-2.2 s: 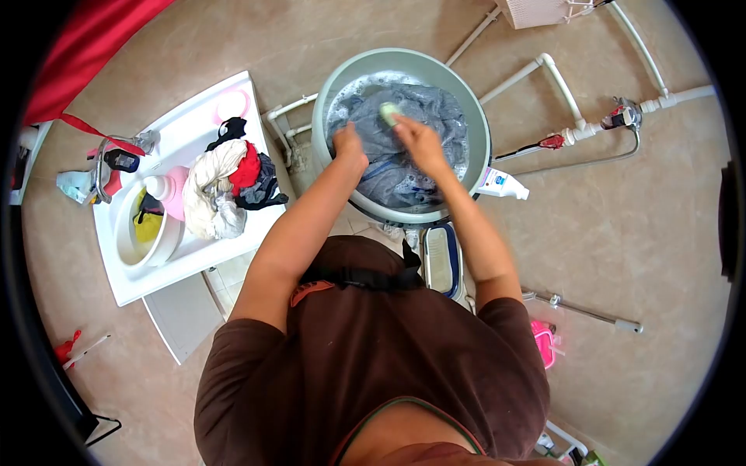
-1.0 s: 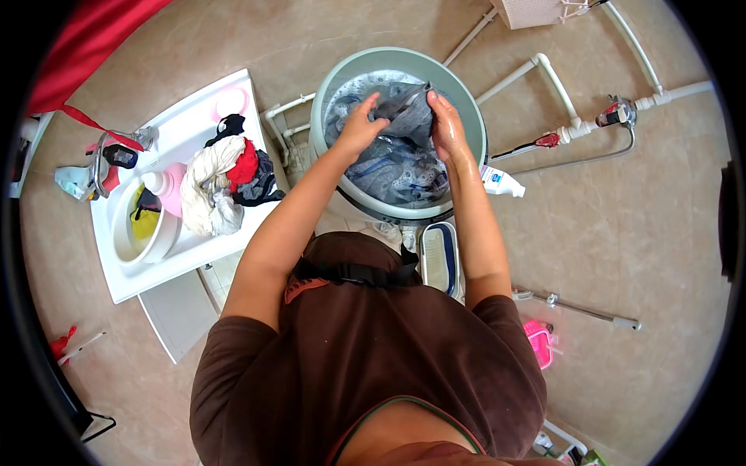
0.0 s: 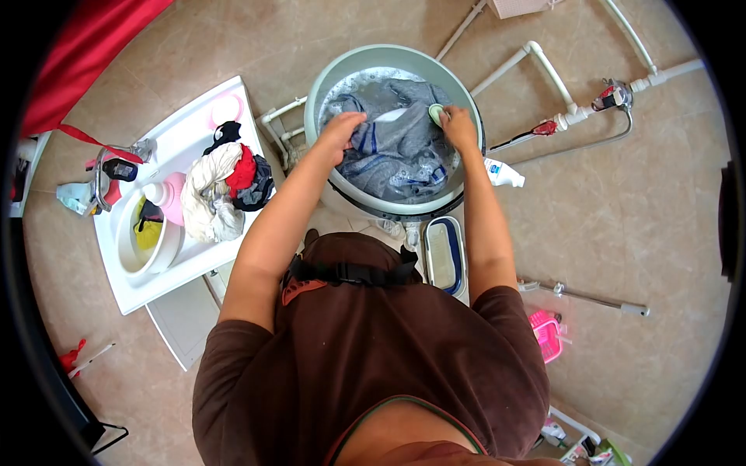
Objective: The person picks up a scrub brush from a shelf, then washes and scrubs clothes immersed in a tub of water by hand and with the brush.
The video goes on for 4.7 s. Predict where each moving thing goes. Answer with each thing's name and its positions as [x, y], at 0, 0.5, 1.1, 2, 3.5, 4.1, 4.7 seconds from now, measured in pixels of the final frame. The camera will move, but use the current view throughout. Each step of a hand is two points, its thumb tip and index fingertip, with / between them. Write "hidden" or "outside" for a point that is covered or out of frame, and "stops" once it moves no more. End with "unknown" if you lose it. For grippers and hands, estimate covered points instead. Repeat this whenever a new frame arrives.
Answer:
light green scrub brush: [441, 118] [372, 117] [388, 120] [442, 105] [397, 105] [385, 97] [443, 118]
left hand: [367, 115]/[366, 115] [356, 126]/[352, 122] [356, 134]/[361, 121] [368, 138]/[358, 131] [348, 138]/[348, 128] [349, 127]/[350, 132] [358, 123]/[347, 131]
right hand: [441, 116]/[445, 109] [392, 130]/[390, 124] [399, 129]/[399, 126] [432, 106]/[440, 111] [404, 110]/[404, 107] [396, 109]/[395, 105] [446, 124]/[452, 117]

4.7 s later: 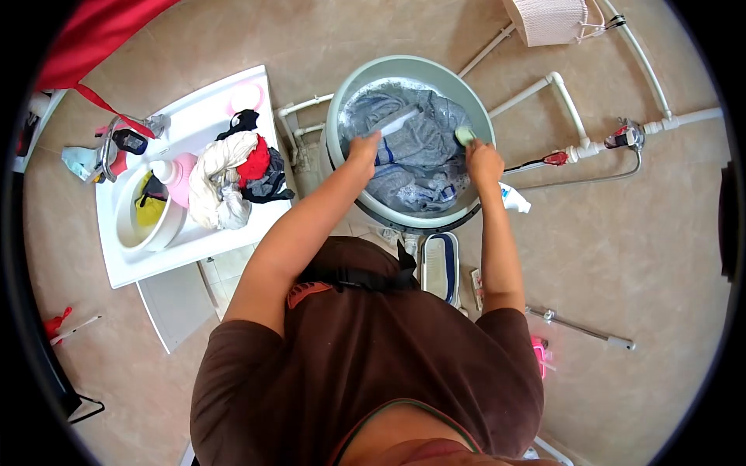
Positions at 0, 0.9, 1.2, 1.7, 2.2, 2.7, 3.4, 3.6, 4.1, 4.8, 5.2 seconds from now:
grey garment with blue stripes: [414, 149] [401, 138] [399, 136] [400, 135] [404, 146] [398, 131] [401, 146] [401, 144] [400, 140] [409, 148] [404, 147]
left hand: [378, 131]/[365, 136] [444, 150]/[435, 148] [444, 132]/[426, 138] [458, 143]/[435, 146] [400, 116]/[392, 112] [457, 134]/[442, 132] [447, 120]/[430, 127] [441, 118]/[423, 126] [462, 138]/[444, 143] [406, 113]/[396, 109] [438, 131]/[428, 129]
right hand: [464, 144]/[470, 137] [430, 118]/[413, 120] [431, 128]/[416, 125] [417, 129]/[409, 130] [414, 125]/[420, 120] [434, 118]/[420, 115] [431, 121]/[416, 121] [426, 127]/[413, 130] [428, 129]/[414, 128] [427, 121]/[430, 122] [433, 119]/[423, 115]

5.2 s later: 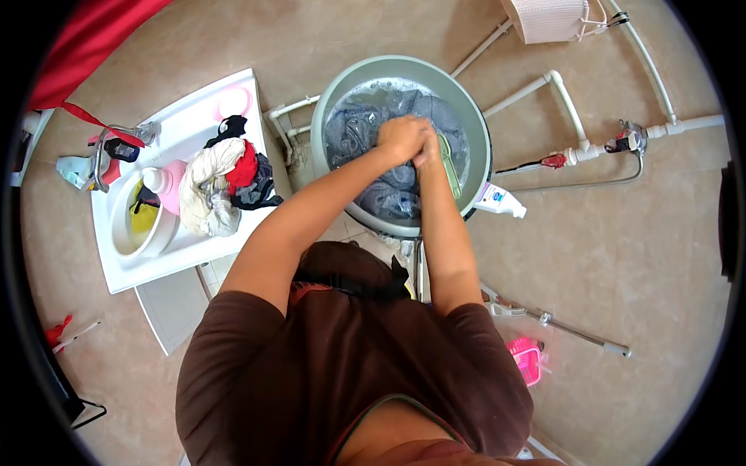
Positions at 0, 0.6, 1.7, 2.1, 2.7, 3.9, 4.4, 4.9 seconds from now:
light green scrub brush: [449, 163] [449, 163] hidden hidden hidden [422, 138] [382, 146] [377, 148]
grey garment with blue stripes: [393, 151] [391, 147] [407, 158] [404, 155] [403, 164] [390, 158] [401, 148] [399, 147]
left hand: [427, 135]/[417, 133] [438, 139]/[420, 145] [398, 106]/[398, 112] [408, 133]/[398, 130] [381, 110]/[374, 116] [362, 130]/[362, 129] [355, 138]/[355, 127] [357, 141]/[351, 130]
right hand: [423, 121]/[414, 117] [411, 132]/[397, 134] [460, 146]/[458, 130] [464, 137]/[460, 124] [457, 123]/[446, 127] [422, 153]/[435, 137] [378, 157]/[380, 140] [387, 152]/[386, 143]

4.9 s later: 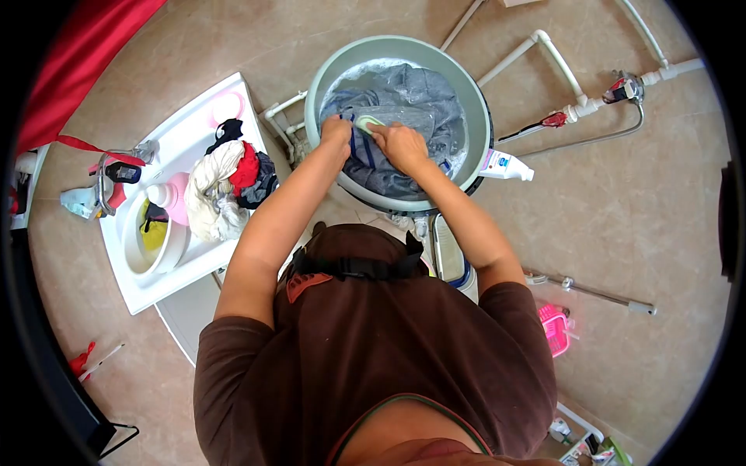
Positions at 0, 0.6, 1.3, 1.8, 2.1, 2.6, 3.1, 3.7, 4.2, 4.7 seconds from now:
light green scrub brush: [372, 126] [411, 107] [411, 95] [397, 102] [422, 105] [443, 108] [437, 108] [412, 102] [455, 104] [449, 124]
left hand: [353, 124]/[345, 114] [356, 127]/[351, 117] [354, 119]/[355, 118] [350, 116]/[352, 115] [358, 122]/[358, 112] [360, 134]/[372, 131] [359, 131]/[370, 127] [362, 129]/[360, 121] [349, 105]/[346, 100] [383, 124]/[388, 101]
right hand: [384, 129]/[382, 121] [413, 114]/[417, 119] [411, 105]/[411, 103] [401, 114]/[397, 108] [419, 110]/[420, 108] [436, 113]/[437, 112] [430, 114]/[433, 112] [411, 115]/[409, 109] [450, 117]/[453, 108] [396, 120]/[400, 103]

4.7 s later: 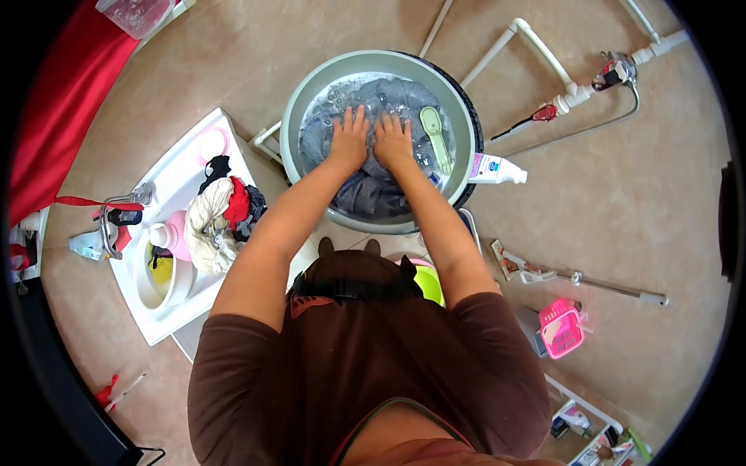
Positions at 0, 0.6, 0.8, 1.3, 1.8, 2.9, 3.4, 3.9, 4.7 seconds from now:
grey garment with blue stripes: [373, 146] [346, 147] [349, 143] [363, 138] [358, 152] [377, 141] [364, 145] [364, 148] [374, 139]
left hand: [363, 145]/[366, 119] [404, 101]/[396, 111] [440, 156]/[426, 156] [418, 144]/[405, 140] [392, 117]/[378, 123] [370, 99]/[349, 98] [437, 155]/[432, 155] [423, 135]/[409, 132] [376, 127]/[370, 112]
right hand: [377, 139]/[379, 120] [394, 120]/[381, 115] [383, 130]/[365, 127] [394, 121]/[377, 119] [392, 124]/[375, 124] [406, 91]/[393, 86] [401, 128]/[379, 129] [396, 129]/[378, 129] [387, 106]/[380, 113]

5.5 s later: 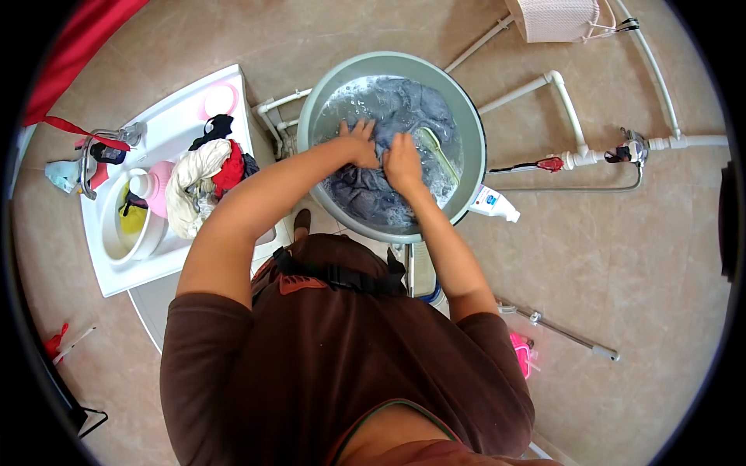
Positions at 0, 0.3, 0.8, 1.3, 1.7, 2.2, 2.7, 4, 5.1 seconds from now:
light green scrub brush: [437, 153] [437, 153] [437, 153] [437, 153] [437, 153] hidden hidden [382, 128] [420, 123]
grey garment with blue stripes: [390, 148] [386, 153] [385, 145] [393, 151] [385, 154] [382, 148] [384, 161] [379, 167] [387, 175]
left hand: [376, 161]/[374, 134] [381, 128]/[376, 126] [435, 128]/[424, 126] [421, 115]/[409, 114] [378, 123]/[378, 109] [450, 146]/[439, 143] [380, 126]/[377, 92] [361, 130]/[348, 137] [371, 180]/[367, 173]
right hand: [390, 150]/[398, 139] [395, 127]/[396, 128] [416, 126]/[401, 122] [413, 126]/[401, 127] [387, 128]/[389, 121] [425, 120]/[405, 120] [416, 148]/[417, 140] [390, 145]/[387, 133] [411, 134]/[434, 128]

